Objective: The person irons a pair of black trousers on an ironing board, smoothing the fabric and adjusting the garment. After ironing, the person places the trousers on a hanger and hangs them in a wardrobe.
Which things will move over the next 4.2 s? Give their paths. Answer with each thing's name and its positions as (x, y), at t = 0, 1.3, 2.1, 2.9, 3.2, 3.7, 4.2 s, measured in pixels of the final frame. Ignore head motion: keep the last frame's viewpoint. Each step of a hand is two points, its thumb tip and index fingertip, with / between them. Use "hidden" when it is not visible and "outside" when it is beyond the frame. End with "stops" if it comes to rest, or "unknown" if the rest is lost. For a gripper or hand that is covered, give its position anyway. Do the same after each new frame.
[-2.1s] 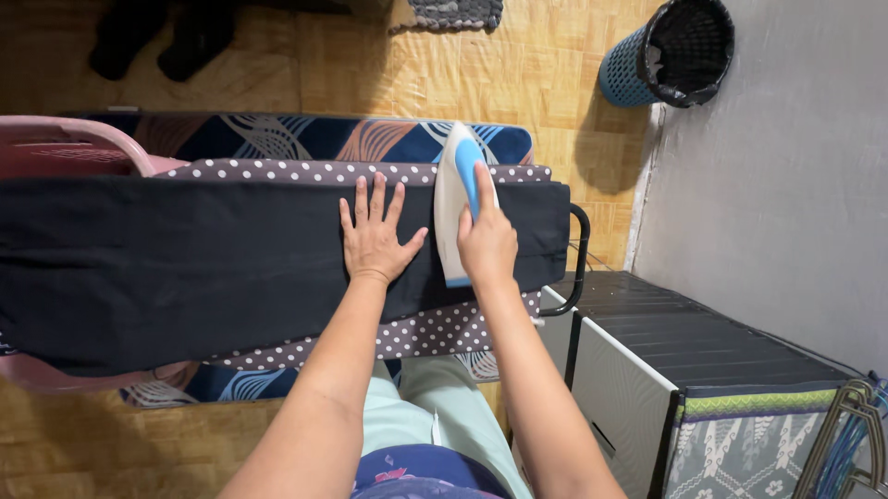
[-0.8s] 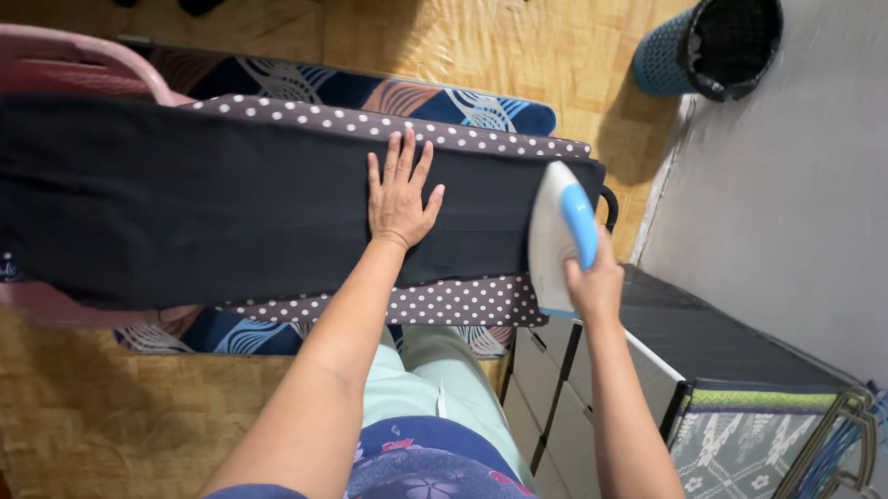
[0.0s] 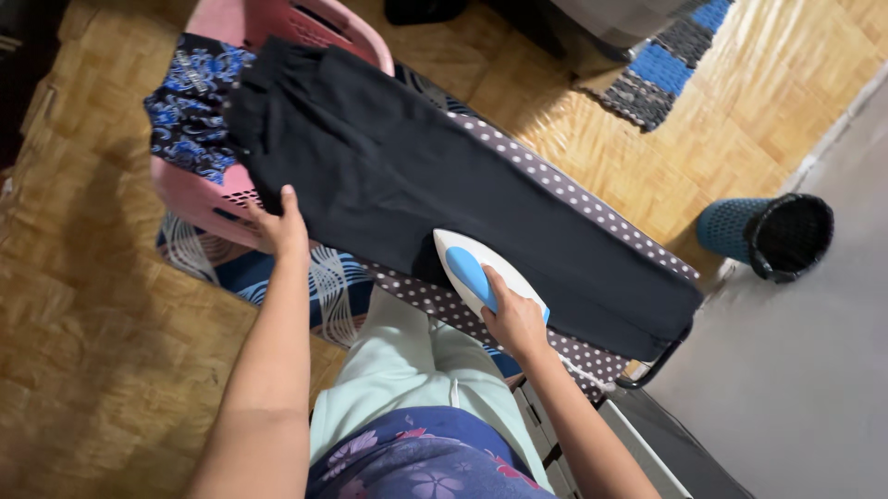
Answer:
white and blue iron: (486, 280) (362, 239) (457, 271) (485, 267) (491, 229) (562, 290) (569, 351)
black trousers: (437, 194) (433, 210) (435, 212) (452, 199) stops
left hand: (286, 187)/(244, 195) (262, 186)/(235, 176) (250, 181)/(199, 172) (403, 212)/(398, 179) (418, 261)/(413, 212) (422, 262)/(414, 210) (413, 287)/(407, 233)
right hand: (486, 310)/(485, 264) (351, 258)/(365, 218) (459, 290)/(467, 271) (484, 282)/(494, 275) (499, 237)/(505, 224) (566, 301)/(578, 291) (570, 365)/(592, 364)

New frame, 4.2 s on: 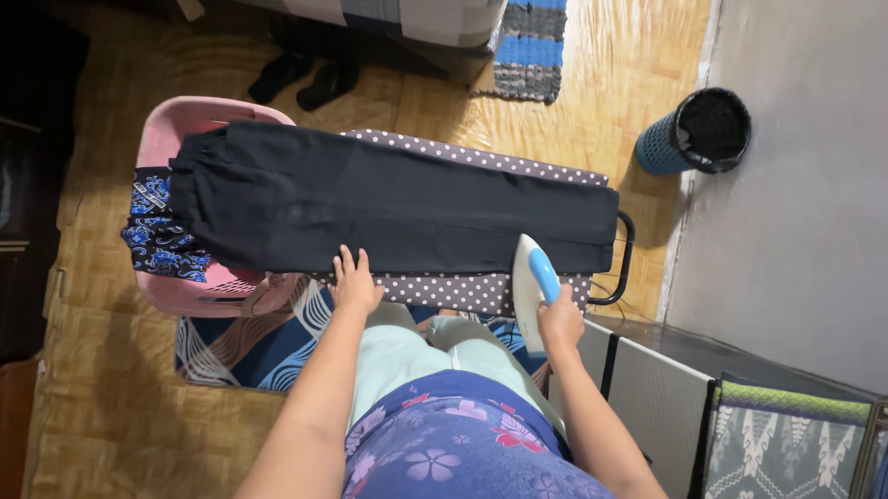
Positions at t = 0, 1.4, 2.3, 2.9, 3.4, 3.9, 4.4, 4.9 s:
white and blue iron: (537, 291) outside outside (543, 457) (519, 301) (590, 294) (566, 289) (559, 294)
left hand: (383, 290)/(360, 248) (357, 385)/(353, 359) (430, 422)/(431, 397) (463, 342)/(470, 322) (469, 277)/(489, 262) (465, 280)/(490, 259) stops
right hand: (543, 302)/(561, 294) outside outside (570, 462)/(570, 460) (530, 294)/(524, 302) (609, 292)/(603, 296) (573, 289)/(568, 296) (561, 294)/(560, 298)

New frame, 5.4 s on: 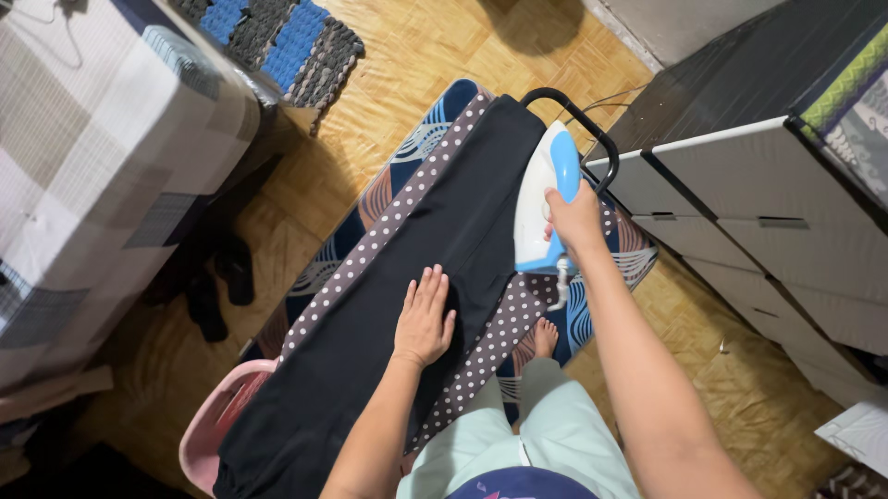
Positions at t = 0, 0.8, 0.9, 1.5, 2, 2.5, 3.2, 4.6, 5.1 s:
white and blue iron: (547, 198) (472, 223) (483, 210) (600, 200) (641, 256) outside outside outside outside
left hand: (451, 313)/(443, 275) (402, 307)/(371, 286) (403, 307)/(371, 286) (421, 248)/(394, 218) (441, 234)/(426, 213) (674, 237)/(688, 209) outside outside outside
right hand: (548, 195)/(556, 194) (493, 221)/(515, 205) (504, 205)/(527, 190) (600, 225)/(611, 217) (610, 268)/(620, 260) (872, 263)/outside outside outside outside

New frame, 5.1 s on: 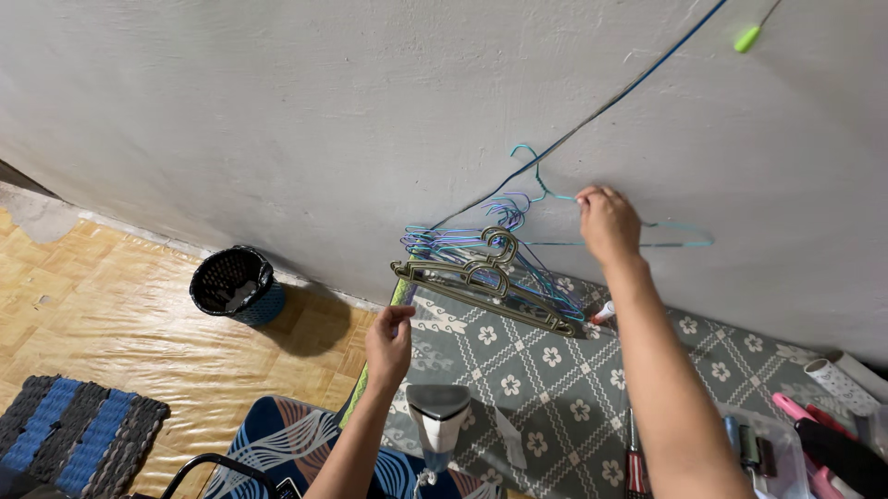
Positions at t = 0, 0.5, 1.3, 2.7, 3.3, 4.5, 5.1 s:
teal wire hanger: (562, 219) (677, 286) outside (300, 455) outside outside hidden
left hand: (404, 318)/(409, 310) (390, 343)/(397, 336) outside outside/(204, 492) outside outside outside
right hand: (581, 200)/(580, 200) (713, 274)/(711, 266) (304, 493)/outside (309, 426)/(305, 434) outside outside unknown

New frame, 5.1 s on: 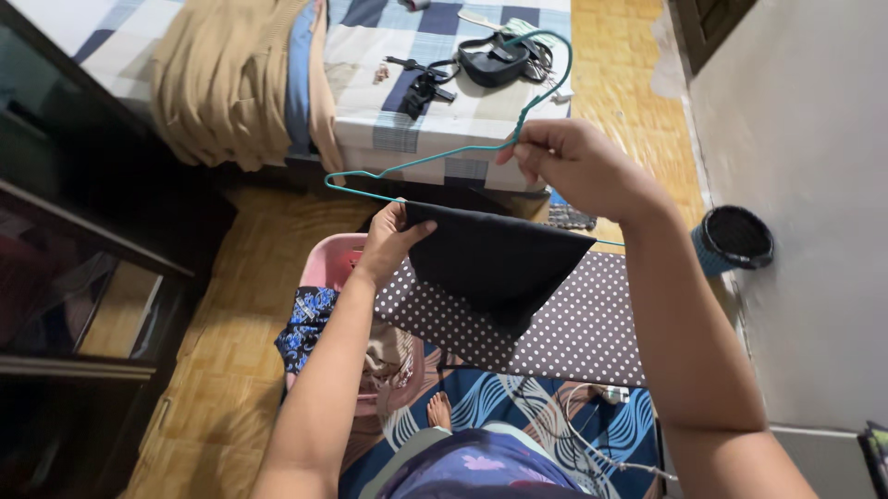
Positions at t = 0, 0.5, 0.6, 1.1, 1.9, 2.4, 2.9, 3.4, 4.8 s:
black trousers: (493, 266) (477, 362) (478, 376) (368, 441) (31, 420) outside outside outside outside
teal wire hanger: (493, 177) (499, 282) (486, 304) (296, 416) outside outside outside outside outside
left hand: (434, 225)/(429, 210) (416, 327)/(404, 318) (405, 342)/(387, 327) (155, 495)/(161, 466) outside outside outside outside outside
right hand: (518, 154)/(503, 162) (532, 248)/(512, 251) (511, 271)/(491, 272) (275, 393)/(268, 397) outside outside outside outside outside

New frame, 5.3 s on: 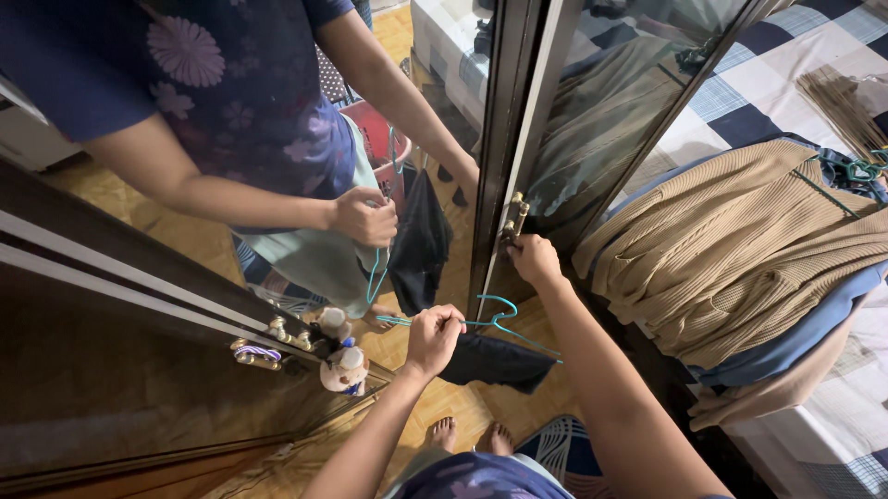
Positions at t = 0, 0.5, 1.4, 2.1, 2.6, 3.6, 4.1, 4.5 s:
black trousers: (497, 363) (502, 355) (517, 301) (587, 77) outside outside stops
teal wire hanger: (479, 327) (490, 324) (572, 216) outside outside outside hidden hidden
dark-framed glass wardrobe door: (610, 125) (627, 122) outside outside outside outside outside (734, 67)
left hand: (456, 318)/(461, 328) (465, 316)/(469, 326) (568, 160)/(553, 181) (525, 29)/(495, 5) (532, 1)/outside (564, 7)/outside (574, 97)/(554, 66) (571, 125)/(549, 99)
right hand: (506, 249)/(513, 244) (521, 234)/(528, 227) (634, 334)/(626, 296) outside outside outside (706, 178)/(768, 178) (659, 207)/(691, 195)

